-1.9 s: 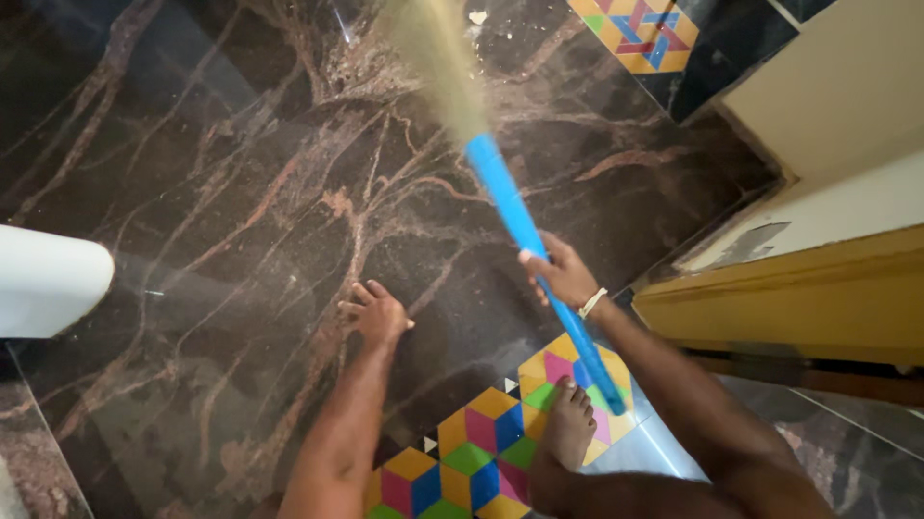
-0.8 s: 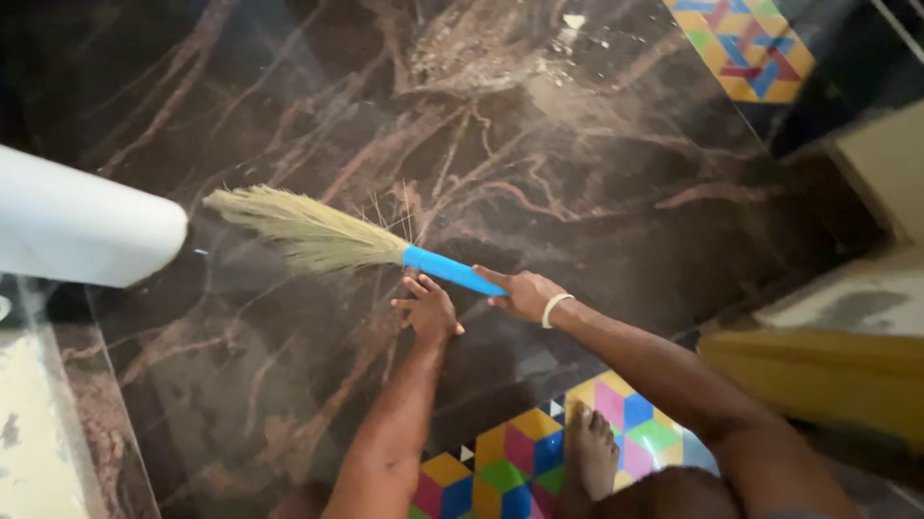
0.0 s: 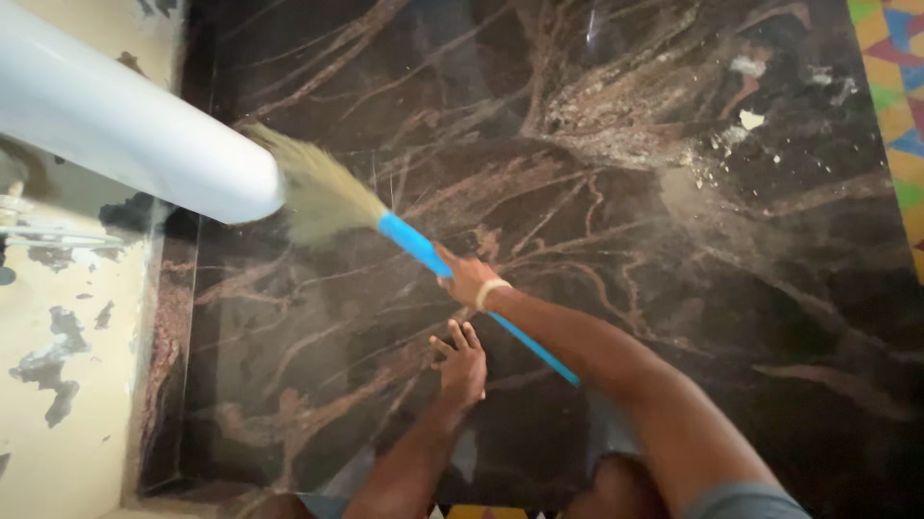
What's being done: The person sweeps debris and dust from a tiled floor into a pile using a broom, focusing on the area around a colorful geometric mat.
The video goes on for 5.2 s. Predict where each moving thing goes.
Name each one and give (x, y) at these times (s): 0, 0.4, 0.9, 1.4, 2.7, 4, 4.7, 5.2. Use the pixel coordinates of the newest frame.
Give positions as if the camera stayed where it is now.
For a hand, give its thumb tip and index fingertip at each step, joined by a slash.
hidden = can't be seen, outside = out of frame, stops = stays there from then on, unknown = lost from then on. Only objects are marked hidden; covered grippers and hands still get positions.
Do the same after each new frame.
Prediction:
grass broom with blue handle: (404, 236) (541, 155) (529, 269) (686, 229) (619, 278) (623, 346) (644, 273) (595, 256)
left hand: (480, 394)/(466, 325) (474, 399)/(464, 329) (476, 417)/(457, 340) (474, 399)/(470, 366) (608, 401)/(599, 399) (626, 427)/(619, 424) (608, 371)/(609, 385) (560, 329)/(548, 332)
right hand: (444, 281)/(440, 241) (544, 209)/(564, 181) (567, 347)/(579, 304) (669, 301)/(699, 271) (627, 346)/(646, 316) (654, 438)/(675, 403) (623, 359)/(619, 357) (538, 408)/(549, 367)

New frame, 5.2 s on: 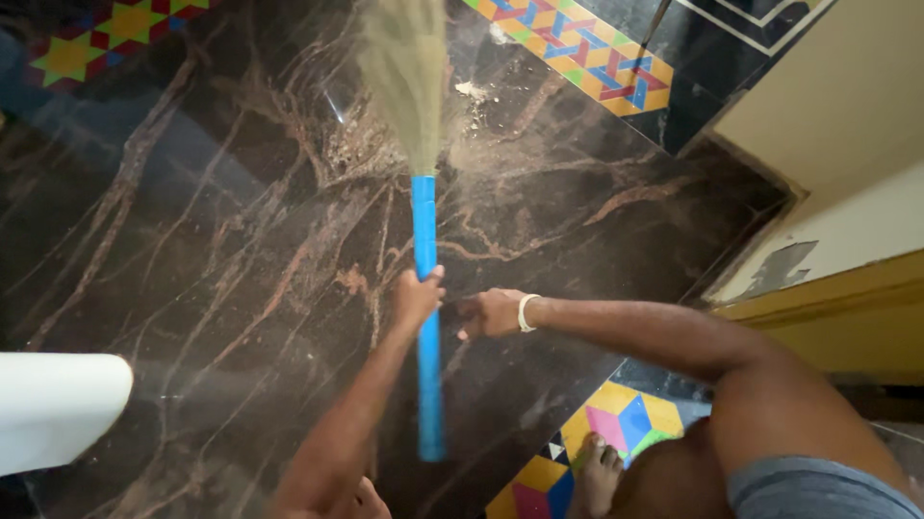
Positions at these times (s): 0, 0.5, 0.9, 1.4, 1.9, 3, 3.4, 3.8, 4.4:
grass broom with blue handle: (423, 205) (393, 280) (345, 141) (378, 113) (333, 231) (369, 219) (355, 162) (425, 152) (490, 123)
left hand: (439, 272)/(435, 283) (358, 313)/(365, 277) (325, 164)/(334, 134) (357, 153)/(356, 114) (291, 270)/(308, 239) (339, 263)/(344, 229) (350, 191)/(344, 164) (410, 189)/(391, 172) (474, 195)/(455, 172)
right hand: (459, 333)/(448, 301) (476, 368)/(465, 353) (476, 375)/(455, 362) (482, 375)/(467, 364) (493, 377)/(479, 364) (475, 371)/(461, 366) (486, 377)/(470, 368) (478, 371)/(476, 368) (487, 210)/(494, 208)

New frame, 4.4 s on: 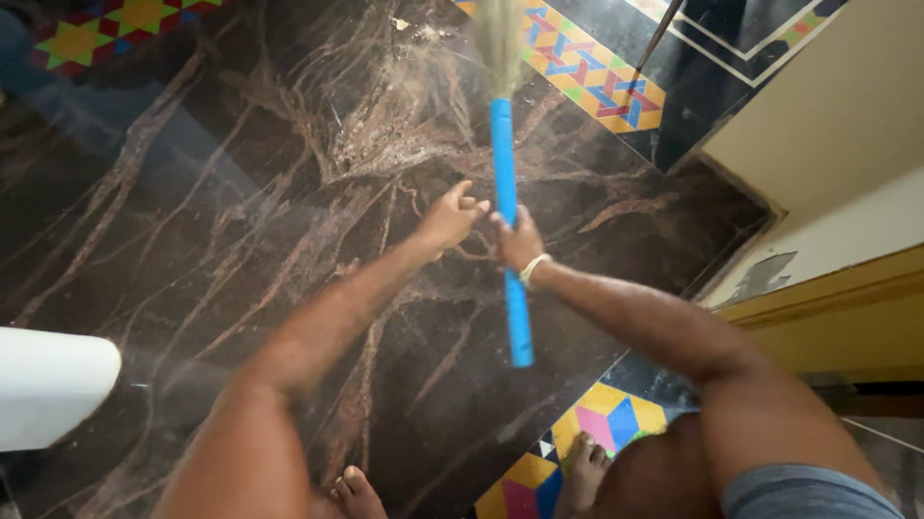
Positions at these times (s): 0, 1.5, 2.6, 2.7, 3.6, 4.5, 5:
grass broom with blue handle: (502, 137) (489, 238) (569, 176) (565, 209) (682, 224) (601, 195) (621, 204)
left hand: (483, 202)/(466, 180) (422, 288)/(416, 272) (426, 294)/(422, 275) (426, 296)/(422, 280) (440, 274)/(437, 270) (502, 290)/(506, 288) (506, 280)/(505, 292)
right hand: (494, 218)/(500, 216) (570, 276)/(558, 246) (610, 248)/(618, 216) (614, 283)/(619, 250) (622, 268)/(628, 274) (557, 226)/(585, 221) (571, 229)/(579, 227)

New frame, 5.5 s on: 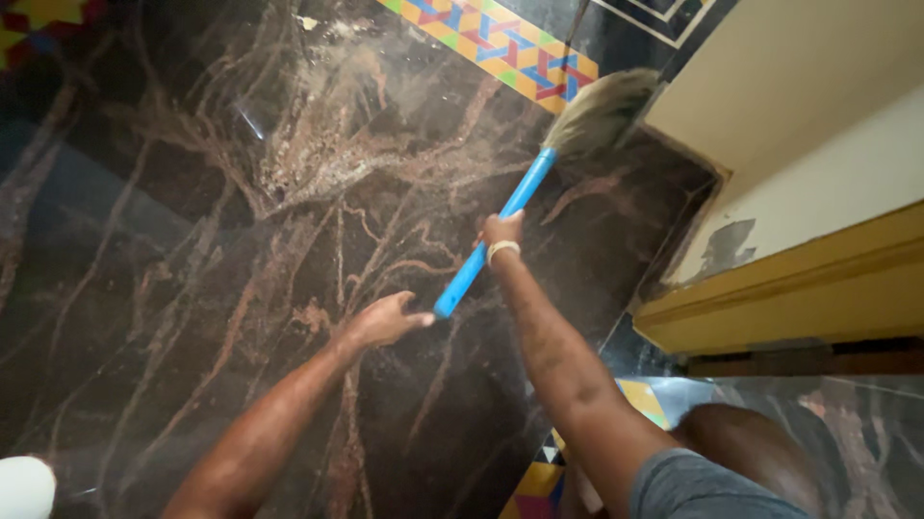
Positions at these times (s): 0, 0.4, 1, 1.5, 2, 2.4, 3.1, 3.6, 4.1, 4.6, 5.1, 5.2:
grass broom with blue handle: (534, 176) (516, 107) (494, 108) (427, 161) (428, 219) (463, 176) (499, 177) (500, 253) (444, 225) (378, 273) (312, 191) (342, 208)
left hand: (432, 319)/(410, 289) (381, 349)/(365, 277) (378, 350)/(364, 279) (380, 332)/(365, 283) (330, 367)/(328, 346) (317, 371)/(295, 340) (435, 350)/(428, 335) (423, 370)/(410, 364) (368, 415)/(346, 380) (275, 426)/(255, 419) (212, 387)/(185, 390) (222, 396)/(194, 399)
right hand: (493, 218)/(507, 209) (485, 173)/(496, 159) (486, 177)/(492, 160) (413, 220)/(420, 214) (417, 279)/(426, 261) (460, 244)/(464, 231) (475, 257)/(486, 233) (443, 300)/(463, 291) (380, 310)/(395, 300) (341, 378)/(343, 379) (331, 408)/(330, 404) (330, 411)/(328, 408)

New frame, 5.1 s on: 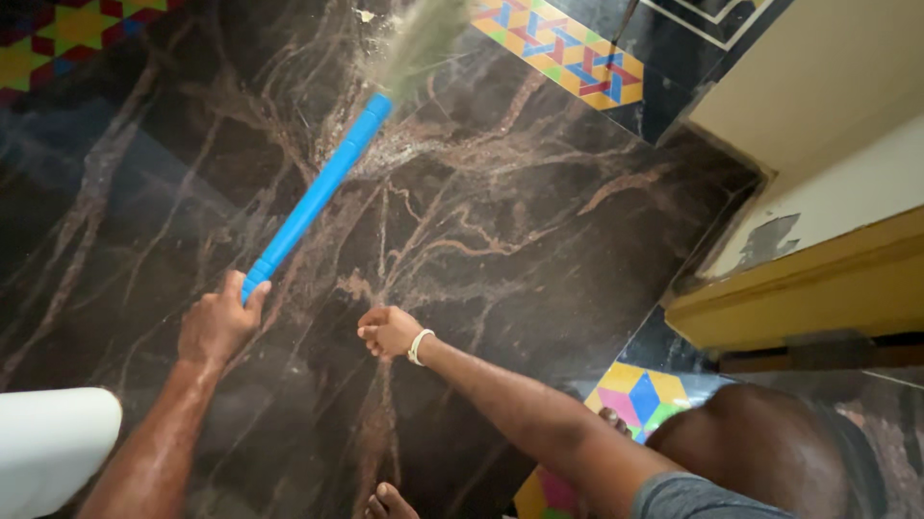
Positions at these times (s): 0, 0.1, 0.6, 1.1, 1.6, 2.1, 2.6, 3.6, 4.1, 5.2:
grass broom with blue handle: (364, 127) (388, 146) (369, 149) (538, 170) (490, 106) (572, 131) (581, 138) (563, 142) (528, 185) (531, 161)
left hand: (263, 285)/(241, 287) (270, 294)/(247, 296) (286, 285)/(261, 295) (415, 276)/(396, 275) (413, 237)/(397, 245) (494, 216)/(481, 229) (479, 215)/(467, 248) (435, 239)/(410, 243) (343, 260)/(318, 248) (424, 278)/(404, 285)
right hand: (359, 331)/(359, 330) (359, 334)/(357, 333) (353, 319)/(352, 321) (449, 231)/(440, 234) (447, 207)/(439, 208) (505, 182)/(510, 185) (499, 195)/(526, 191) (479, 181)/(480, 189) (456, 195)/(445, 209) (480, 199)/(474, 206)

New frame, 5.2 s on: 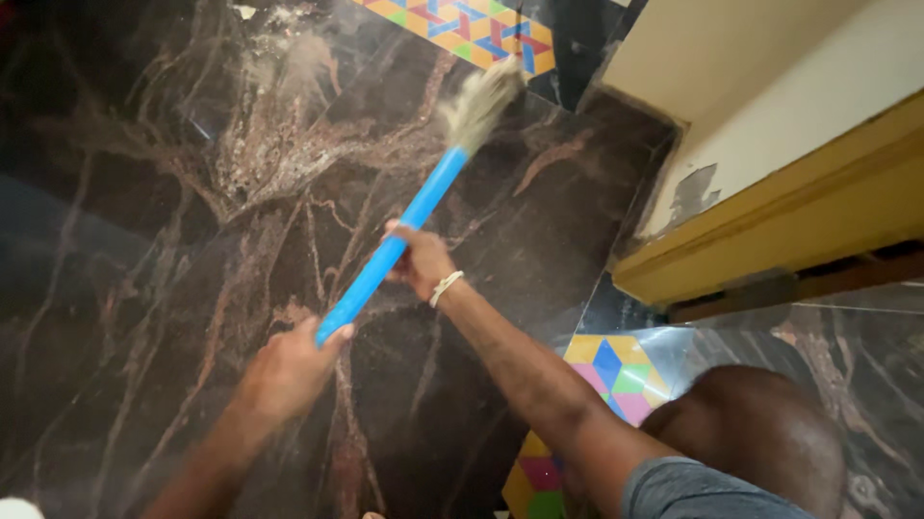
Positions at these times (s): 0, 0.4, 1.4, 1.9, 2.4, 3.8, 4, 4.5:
grass broom with blue handle: (439, 180) (503, 179) (467, 137) (473, 130) (484, 201) (434, 193) (449, 213) (350, 180)
left hand: (347, 332)/(327, 341) (439, 264)/(442, 238) (432, 317)/(428, 290) (402, 339)/(401, 320) (402, 326)/(390, 316) (387, 333)/(394, 323) (372, 368)/(371, 341) (345, 347)/(333, 325)
right hand: (395, 227)/(389, 235) (464, 197)/(471, 202) (454, 181)/(459, 174) (472, 168)/(472, 161) (457, 251)/(468, 242) (404, 249)/(409, 253) (403, 274)/(413, 273) (330, 246)/(339, 245)

